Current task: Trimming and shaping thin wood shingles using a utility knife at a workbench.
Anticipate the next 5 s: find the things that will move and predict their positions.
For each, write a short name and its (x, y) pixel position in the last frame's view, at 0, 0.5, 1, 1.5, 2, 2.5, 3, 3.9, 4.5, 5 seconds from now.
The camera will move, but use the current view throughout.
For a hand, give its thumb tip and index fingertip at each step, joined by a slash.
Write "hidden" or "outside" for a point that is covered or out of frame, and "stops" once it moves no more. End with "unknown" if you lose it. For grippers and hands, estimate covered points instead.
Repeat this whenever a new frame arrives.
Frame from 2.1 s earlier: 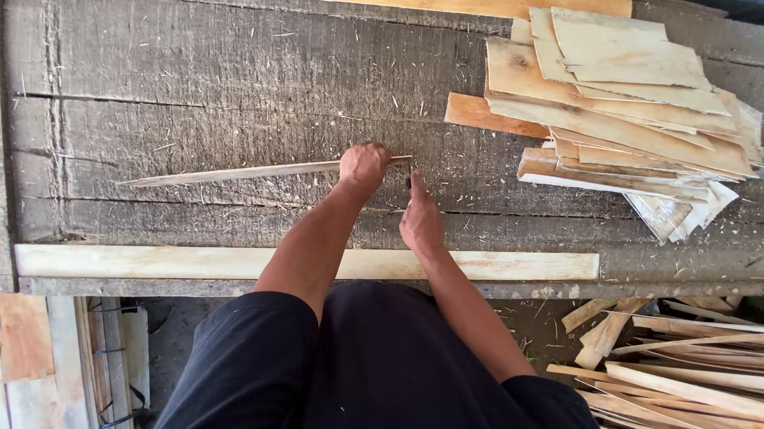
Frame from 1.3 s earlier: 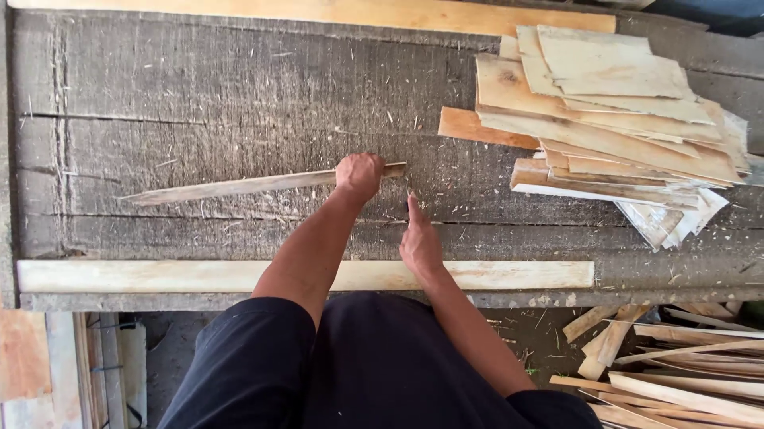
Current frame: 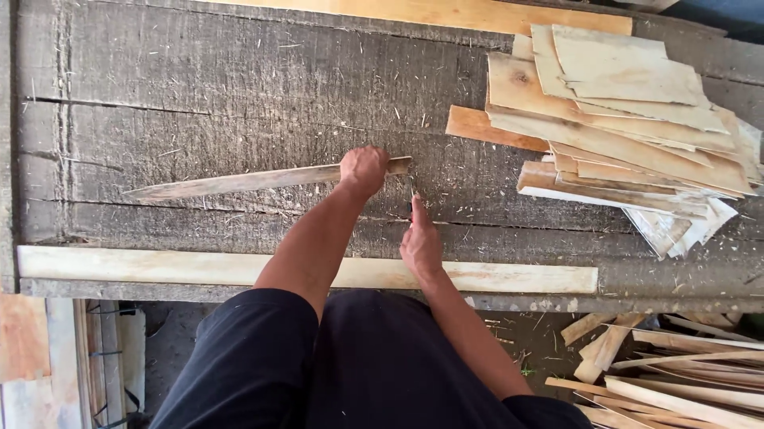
short tan wood strip: (270, 179) (275, 199) (280, 195) (281, 195) (293, 191) (266, 191) (130, 238) (64, 191) (74, 176) (80, 163)
red utility knife: (415, 203) (439, 228) (429, 213) (441, 200) (455, 201) (450, 218) (419, 215) (154, 140) stops
long orange wood strip: (412, 10) (412, 10) (412, 10) (412, 10) (412, 10) (412, 10) (412, 10) (412, 10) outside outside
left hand: (377, 171)/(377, 167) (390, 206)/(384, 180) (383, 204)/(385, 183) (380, 208)/(371, 167) (278, 216)/(267, 175) (251, 216)/(235, 194) (148, 258)/(103, 255) (65, 211)/(21, 198) (69, 215)/(22, 206) (76, 203)/(27, 193)
right hand: (412, 227)/(420, 194) (436, 237)/(447, 207) (431, 224)/(438, 192) (440, 213)/(451, 180) (455, 208)/(471, 181) (455, 212)/(468, 184) (430, 207)/(444, 189) (223, 94)/(227, 76) outside outside

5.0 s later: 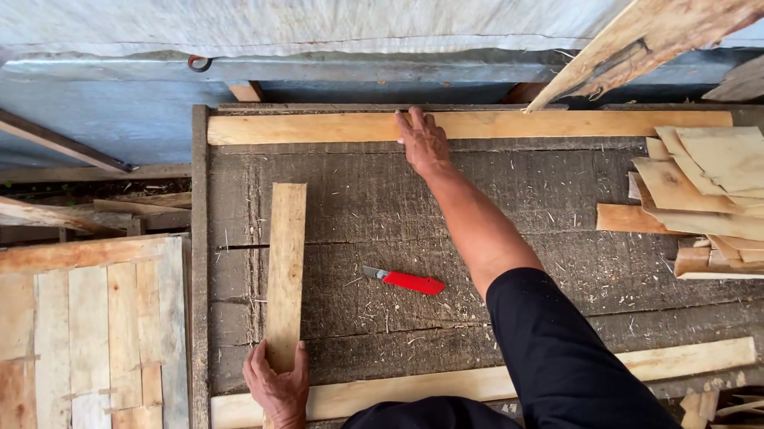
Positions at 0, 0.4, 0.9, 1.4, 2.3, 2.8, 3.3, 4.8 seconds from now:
short tan wood strip: (284, 298) (277, 297) (250, 281) (248, 280) (247, 270) (253, 267) stops
long orange wood strip: (472, 125) (458, 130) (446, 135) (447, 128) (460, 126) (467, 128) (463, 123) (489, 109)
left hand: (301, 344)/(262, 341) (291, 327)/(261, 323) (265, 306)/(234, 303) (264, 306)/(233, 302) (264, 284)/(227, 281) (345, 180)/(317, 149) (347, 161)/(322, 129) (339, 155)/(315, 123)
right hand: (403, 138)/(398, 113) (409, 145)/(402, 117) (404, 151)/(401, 122) (412, 148)/(405, 115) (418, 144)/(421, 122) (465, 141)/(440, 121) (476, 134)/(450, 114) (452, 134)/(478, 98)

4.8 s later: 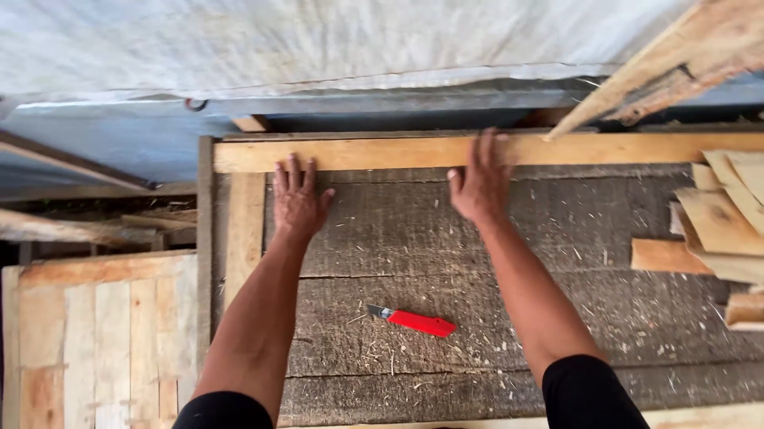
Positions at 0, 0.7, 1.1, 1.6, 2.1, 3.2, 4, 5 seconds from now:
short tan wood strip: (242, 256) (242, 256) (228, 315) (237, 308) (235, 310) (244, 284) (241, 276) (239, 283)
red utility knife: (414, 321) (414, 321) (414, 321) (414, 321) (414, 321) (407, 305) (254, 413) (253, 401)
long orange wood strip: (489, 150) (432, 163) (425, 169) (424, 173) (421, 171) (368, 190) stops
left hand: (332, 188)/(309, 155) (276, 227)/(258, 214) (258, 276)/(240, 269) (262, 272)/(246, 267) (257, 306)/(239, 299) (257, 333)/(251, 327) (257, 319)/(249, 304) (257, 327)/(254, 311)
right hand: (451, 170)/(480, 134) (351, 196)/(311, 170) (343, 193)/(307, 171) (352, 193)/(305, 170) (347, 197)/(305, 170) (397, 327)/(408, 294) (272, 414)/(248, 405) (277, 401)/(242, 394)

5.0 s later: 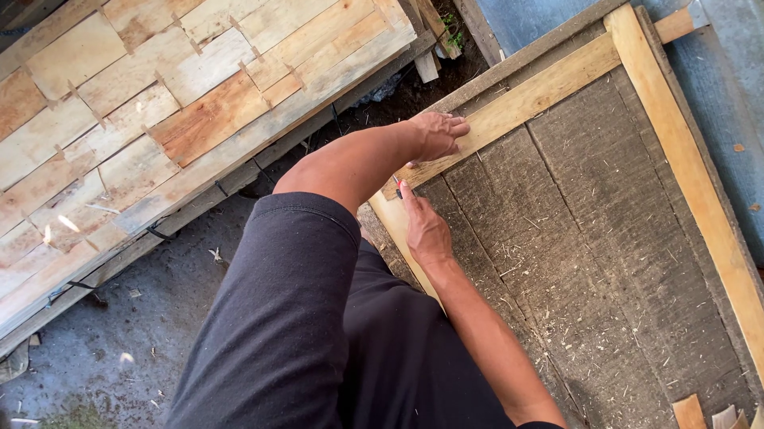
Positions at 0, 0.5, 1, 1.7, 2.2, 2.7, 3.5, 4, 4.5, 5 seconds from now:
short tan wood strip: (497, 117) (496, 117) (498, 118) (494, 115) (495, 112) (490, 114) (492, 120) (465, 184) (480, 209) (478, 209)
red utility knife: (401, 193) (399, 192) (401, 190) (406, 196) (408, 197) (422, 215) (513, 329) (562, 364) (568, 334) (558, 320)
left hand: (456, 155)/(459, 143) (435, 156)/(447, 154) (460, 154)/(467, 132) (413, 162)/(458, 151) (419, 158)/(461, 147) (434, 152)/(449, 147) (456, 137)/(439, 132) (502, 234)/(495, 227) (521, 268)/(509, 268) (513, 306)/(543, 290)
right hand: (414, 214)/(406, 181) (413, 213)/(407, 181) (415, 214)/(404, 179) (423, 215)/(409, 185) (429, 221)/(414, 191) (439, 239)/(424, 207) (505, 344)/(522, 319) (542, 370)/(553, 361) (543, 342)/(582, 324) (534, 325)/(571, 310)

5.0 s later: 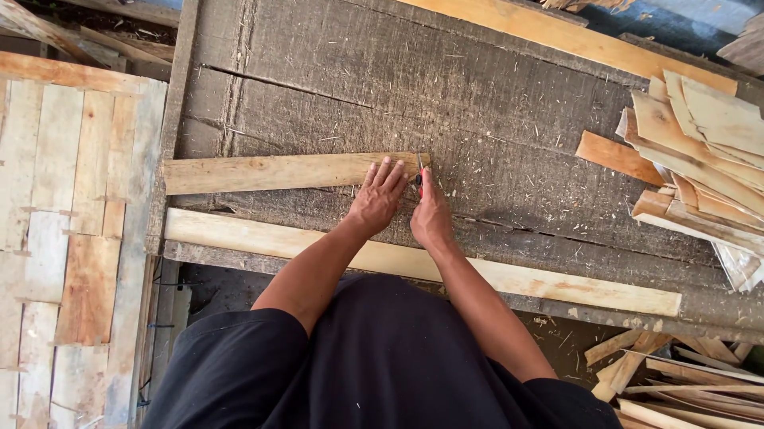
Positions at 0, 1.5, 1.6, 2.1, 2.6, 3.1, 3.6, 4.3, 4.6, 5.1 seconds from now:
red utility knife: (421, 186) (423, 179) (423, 179) (423, 188) (422, 193) (421, 195) (419, 201) (417, 182) stops
right hand: (422, 204)/(430, 168) (428, 194)/(428, 163) (429, 197)/(430, 167) (428, 205)/(430, 176) (427, 213)/(428, 184) (423, 219)/(427, 187) (418, 228)/(424, 195) (418, 198)/(423, 165) (418, 194)/(422, 165) (423, 206)/(421, 174)

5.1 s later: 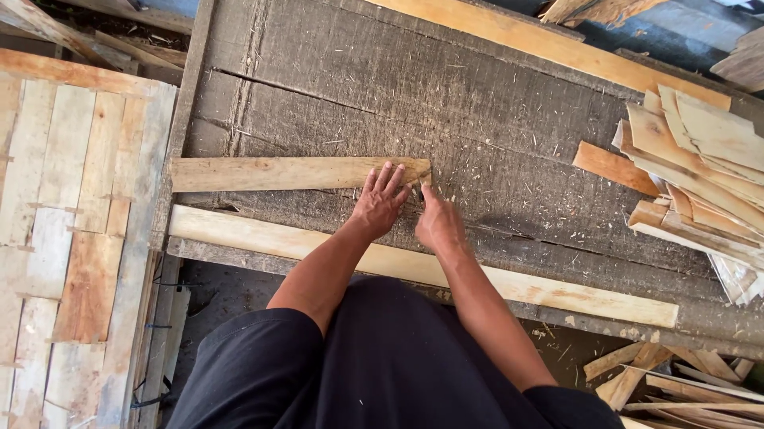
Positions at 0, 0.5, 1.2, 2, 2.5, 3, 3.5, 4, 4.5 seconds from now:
red utility knife: (424, 193) (424, 209) (421, 190) (424, 194) (427, 198) (422, 188) (420, 179) (422, 203) (430, 191)
right hand: (427, 215)/(426, 184) (427, 229)/(430, 199) (423, 204)/(428, 174) (429, 216)/(427, 183) (429, 217)/(430, 191) (422, 204)/(427, 171) (427, 196)/(428, 166) (426, 224)/(424, 193) (428, 205)/(435, 175)

